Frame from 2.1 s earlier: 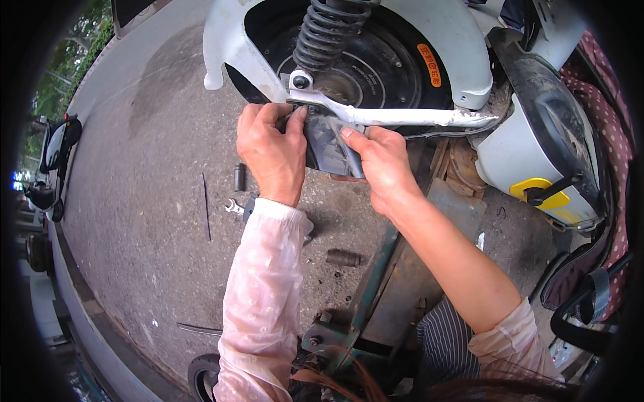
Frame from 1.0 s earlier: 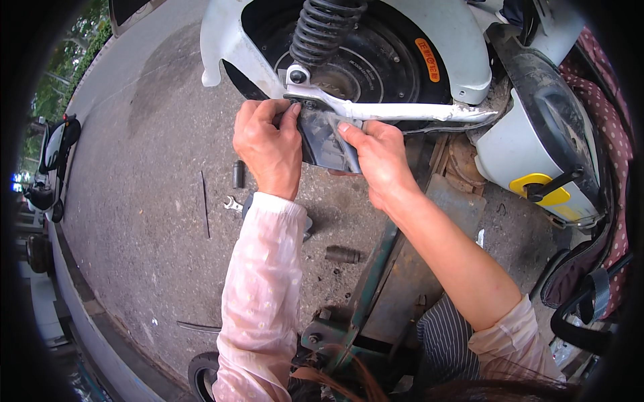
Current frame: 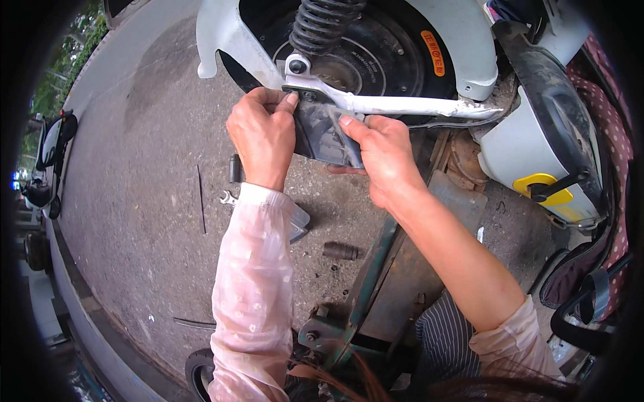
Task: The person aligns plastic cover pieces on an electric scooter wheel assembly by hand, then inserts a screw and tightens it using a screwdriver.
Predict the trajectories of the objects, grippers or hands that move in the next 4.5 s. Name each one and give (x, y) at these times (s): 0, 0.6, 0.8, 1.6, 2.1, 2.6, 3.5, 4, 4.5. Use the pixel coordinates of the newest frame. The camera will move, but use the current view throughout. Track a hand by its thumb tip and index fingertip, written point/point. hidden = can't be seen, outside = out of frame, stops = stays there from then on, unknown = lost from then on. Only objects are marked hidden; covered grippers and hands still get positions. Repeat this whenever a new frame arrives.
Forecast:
dusty dark plastic cover plate: (322, 131) (323, 133) (322, 133) (320, 132) (321, 131) (309, 133) (334, 129) (342, 137) (321, 134)
left hand: (289, 99)/(278, 101) (290, 105)/(277, 106) (296, 98)/(278, 99) (296, 104)/(274, 100) (294, 97)/(279, 103) (287, 101)/(270, 103) (295, 86)/(283, 89) (294, 84)/(286, 84) unknown
right hand: (343, 115)/(336, 130) (343, 117)/(337, 131) (341, 116)/(334, 129) (343, 115)/(337, 129) (340, 119)/(333, 126) (329, 119)/(327, 134) (349, 105)/(346, 109) (316, 251)/(321, 247) (310, 249)/(307, 247)

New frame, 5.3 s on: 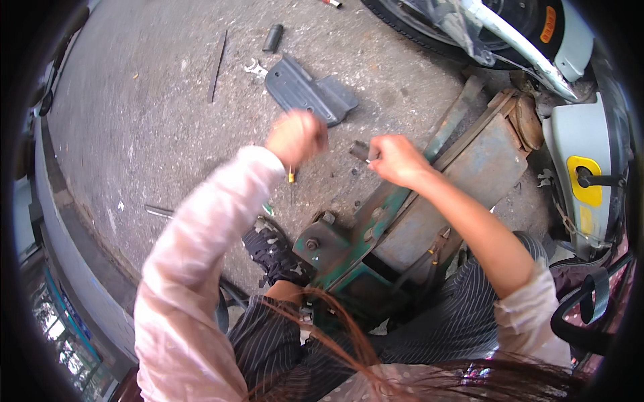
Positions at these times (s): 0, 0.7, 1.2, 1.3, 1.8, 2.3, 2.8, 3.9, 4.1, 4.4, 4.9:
small dark screw: hidden hidden hidden hidden hidden (225, 173) (143, 156) (336, 158) (337, 158) (336, 152) hidden
left hand: (319, 142)/(324, 138) (324, 175)/(328, 171) (347, 93)/(341, 95) (320, 65)/(317, 67) (194, 184)/(200, 195) (218, 168)/(231, 181) (131, 153)/(147, 156) (327, 141)/(331, 162) (327, 143)/(331, 163) (328, 141)/(330, 158) (354, 146)/(361, 152)
right hand: (373, 162)/(377, 153) (367, 128)/(366, 123) (378, 139)/(375, 138) (374, 143)/(374, 139) (322, 170)/(315, 158) (314, 91)/(315, 67) (335, 94)/(339, 68) (415, 77)/(412, 58) (417, 75)/(412, 52) (400, 64)/(396, 45) (374, 69)/(387, 46)

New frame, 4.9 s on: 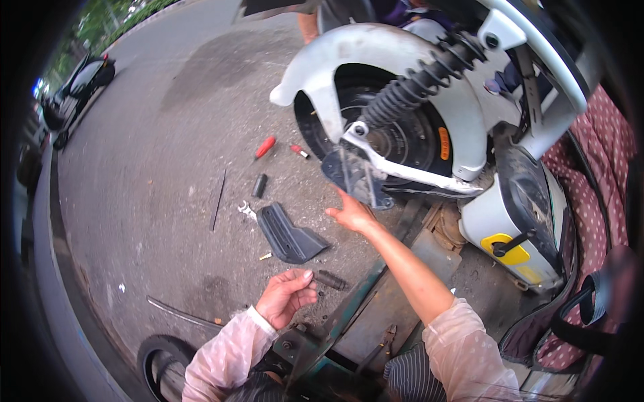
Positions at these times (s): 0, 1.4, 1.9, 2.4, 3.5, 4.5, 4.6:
red-handled screwdriver: (261, 153) (261, 241) (370, 285) (419, 290) (422, 297) (405, 280) (405, 275)
small dark screw: hidden hidden hidden (375, 191) (374, 221) (422, 188) (424, 188)
left hand: (304, 273)/(310, 277) (226, 210)/(228, 214) (374, 191)/(377, 198) (357, 182)/(373, 180) (377, 199)/(372, 210) (427, 169)/(422, 189) (430, 166)/(425, 187)
right hand: (324, 212)/(335, 190) (248, 209)/(259, 205) (360, 329)/(367, 303) (430, 339)/(447, 308) (440, 335)/(457, 304) (408, 321)/(392, 320) (408, 316)/(390, 316)

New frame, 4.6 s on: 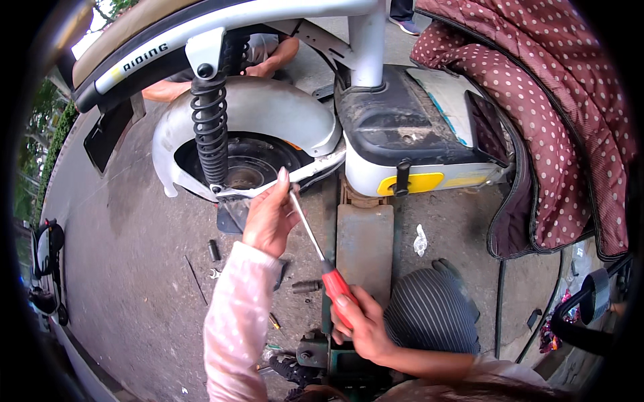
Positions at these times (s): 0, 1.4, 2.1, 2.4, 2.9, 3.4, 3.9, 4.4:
red-handled screwdriver: (325, 263) (327, 213) (323, 213) (320, 213) (329, 211) (329, 212) (327, 210) (321, 209)
small dark screw: (290, 189) (317, 150) stops
left hand: (281, 170)/(292, 186) (314, 152)/(311, 161) (309, 145)/(303, 145) (307, 143)/(303, 144) (307, 143)/(305, 144) (307, 140)/(308, 140) (308, 142)/(307, 136) (313, 199)/(336, 219)
right hand: (338, 299)/(331, 302) (336, 239)/(322, 247) (333, 241)/(315, 250) (335, 237)/(309, 250) (323, 238)/(329, 237) (341, 227)/(326, 238) (340, 226)/(318, 232) (341, 222)/(323, 231)

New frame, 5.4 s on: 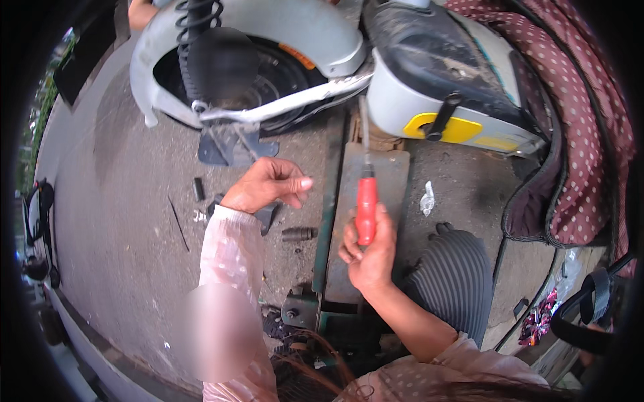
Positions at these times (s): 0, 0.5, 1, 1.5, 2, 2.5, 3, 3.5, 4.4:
red-handled screwdriver: (367, 171) (358, 193) (355, 181) (310, 190) (283, 136) (317, 130) (303, 157) (290, 251) (300, 233)
small dark screw: hidden hidden hidden (232, 170) (223, 160) (214, 150) (205, 141) (274, 151) (306, 137)
left hand: (304, 170)/(301, 184) (313, 185)/(308, 180) (284, 214)/(281, 216) (227, 170)/(225, 170) (161, 222)/(161, 222) (146, 166)/(151, 165) (199, 131)/(205, 150) (265, 139)/(274, 156) (303, 117)/(303, 134)
right hand: (383, 204)/(352, 215) (381, 220)/(346, 237) (383, 212)/(349, 232) (343, 212)/(326, 204) (316, 127)/(298, 105) (333, 136)/(322, 109) (305, 182)/(322, 154) (280, 298)/(312, 268) (290, 268)/(293, 255)

